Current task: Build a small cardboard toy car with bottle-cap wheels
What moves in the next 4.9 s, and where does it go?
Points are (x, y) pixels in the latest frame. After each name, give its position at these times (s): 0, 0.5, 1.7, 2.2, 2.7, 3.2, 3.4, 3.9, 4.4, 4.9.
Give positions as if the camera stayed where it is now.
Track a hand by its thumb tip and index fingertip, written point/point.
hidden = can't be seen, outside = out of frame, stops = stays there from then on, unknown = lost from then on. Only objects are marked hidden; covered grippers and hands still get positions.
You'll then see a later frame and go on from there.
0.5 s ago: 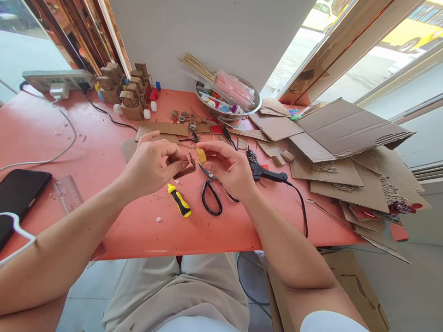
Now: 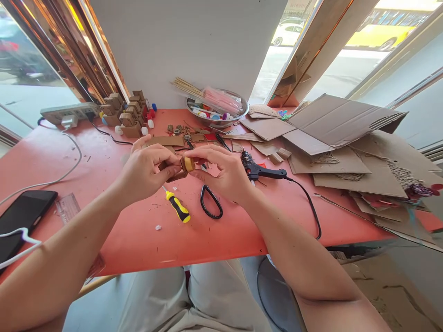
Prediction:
small cardboard chassis with axle: (176, 170) (175, 168) (173, 167) (168, 158) (165, 155) (160, 150) stops
yellow bottle cap: (188, 164) (190, 162) (190, 163) (182, 151) (180, 148) (174, 141) (171, 139) (172, 141) stops
black hot glue gun: (255, 170) (255, 170) (255, 170) (253, 168) (251, 162) (228, 132) (225, 137) (222, 142) stops
left hand: (176, 164)/(175, 171) (175, 163)/(173, 170) (175, 165)/(170, 171) (166, 153)/(167, 162) (162, 150)/(164, 160) (159, 146)/(158, 153) (156, 145)/(156, 152) stops
right hand: (186, 169)/(177, 159) (189, 165)/(178, 157) (188, 168)/(178, 159) (256, 160)/(248, 152) (259, 168)/(251, 161) (222, 144)/(219, 152) (213, 144)/(215, 163) (200, 151)/(216, 170) stops

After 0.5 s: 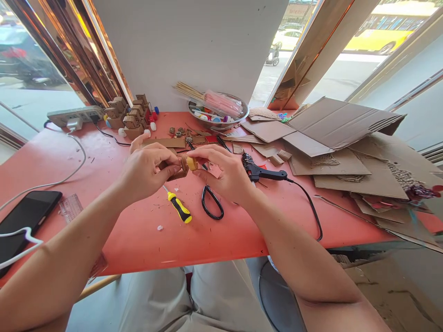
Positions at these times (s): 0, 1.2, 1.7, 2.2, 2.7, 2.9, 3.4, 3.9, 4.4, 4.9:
small cardboard chassis with axle: (177, 169) (176, 168) (170, 159) (168, 156) (163, 151) stops
yellow bottle cap: (192, 163) (192, 164) (184, 153) (182, 150) (177, 143) stops
black hot glue gun: (255, 171) (255, 171) (254, 170) (252, 164) (229, 134) (226, 139) (223, 143) stops
left hand: (177, 164)/(175, 171) (177, 166)/(173, 172) (168, 155)/(169, 163) (164, 152)/(166, 161) (162, 148)/(161, 155) (159, 147)/(159, 153) stops
right hand: (191, 166)/(180, 159) (190, 169)/(180, 160) (257, 162)/(249, 154) (260, 170)/(252, 163) (223, 145)/(220, 153) (215, 145)/(217, 164) (202, 152)/(217, 171) (203, 154)/(219, 171) stops

